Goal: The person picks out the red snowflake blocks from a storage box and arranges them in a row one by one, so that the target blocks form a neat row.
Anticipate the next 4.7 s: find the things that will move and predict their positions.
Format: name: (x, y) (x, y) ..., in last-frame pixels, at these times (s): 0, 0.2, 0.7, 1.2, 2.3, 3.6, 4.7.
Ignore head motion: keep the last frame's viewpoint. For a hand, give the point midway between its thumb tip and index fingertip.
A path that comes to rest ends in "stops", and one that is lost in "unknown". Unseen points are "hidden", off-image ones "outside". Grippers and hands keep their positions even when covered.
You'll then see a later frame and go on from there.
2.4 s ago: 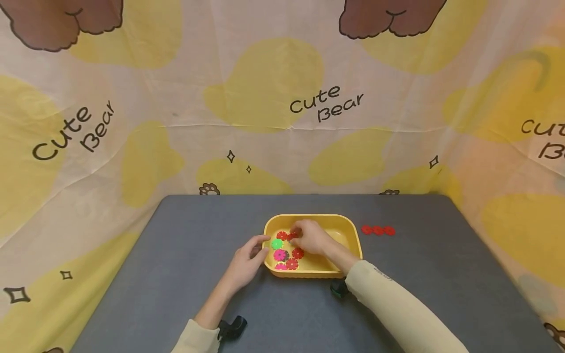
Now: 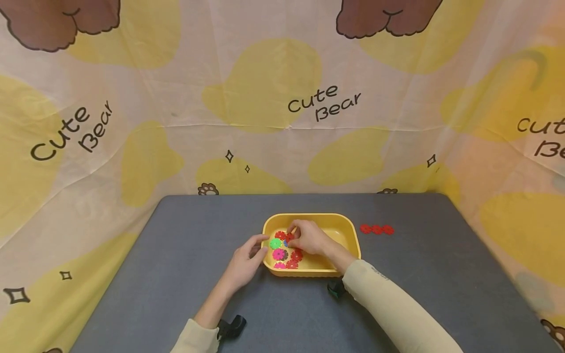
red snowflake block: (290, 236) (290, 235) (295, 234) (312, 235) (384, 221) (398, 230) hidden
right hand: (284, 240) (284, 238) (290, 237) (309, 238) (381, 222) (397, 228) (361, 216)

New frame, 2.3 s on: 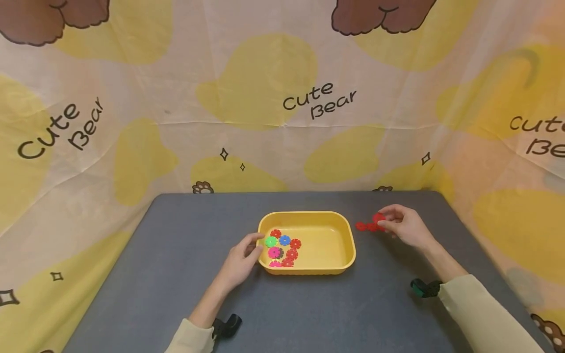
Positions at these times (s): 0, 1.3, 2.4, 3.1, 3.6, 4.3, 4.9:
red snowflake block: (379, 219) (393, 228) hidden (393, 228) stops
right hand: (377, 220) (391, 226) (357, 214) (317, 224) (299, 232) (277, 235) (271, 236)

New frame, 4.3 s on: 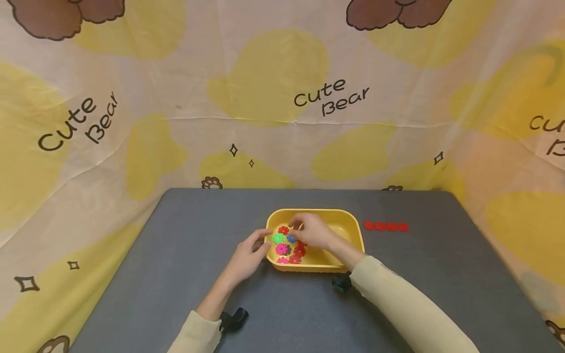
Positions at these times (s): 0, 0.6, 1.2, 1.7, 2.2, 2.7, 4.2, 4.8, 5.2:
red snowflake block: (283, 230) (283, 229) (285, 232) (286, 234) (287, 233) (286, 234) (329, 231) (371, 222) (397, 216)
right hand: (285, 232) (279, 232) (279, 237) (280, 240) (281, 239) (282, 238) (328, 232) (373, 223) (396, 215)

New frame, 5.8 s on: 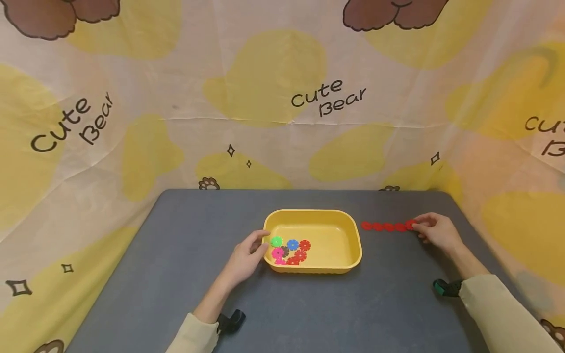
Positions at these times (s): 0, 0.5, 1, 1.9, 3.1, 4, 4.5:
right hand: (411, 222) (413, 225) (413, 221) (385, 211) (322, 226) (301, 243) (300, 246)

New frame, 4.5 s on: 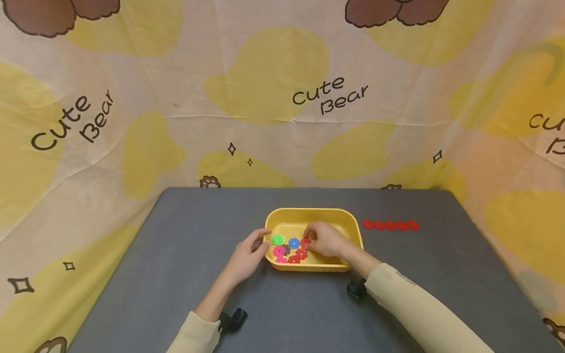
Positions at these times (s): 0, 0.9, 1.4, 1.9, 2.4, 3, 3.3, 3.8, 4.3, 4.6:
red snowflake block: (305, 242) (305, 240) (308, 237) (328, 230) (365, 226) (407, 216) (417, 214) (425, 221) (426, 225) (426, 226)
right hand: (301, 245) (301, 242) (306, 238) (325, 232) (362, 227) (404, 214) (417, 214) (423, 219) (424, 224) (425, 225)

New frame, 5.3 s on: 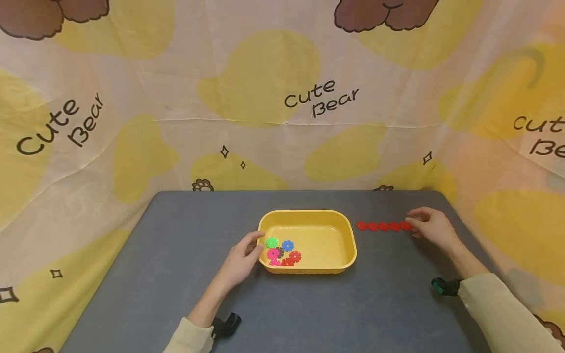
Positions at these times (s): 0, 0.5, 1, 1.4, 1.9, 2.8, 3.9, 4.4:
right hand: (404, 218) (375, 218) (350, 223) (329, 232) (304, 245) (289, 256) (291, 256) (291, 252)

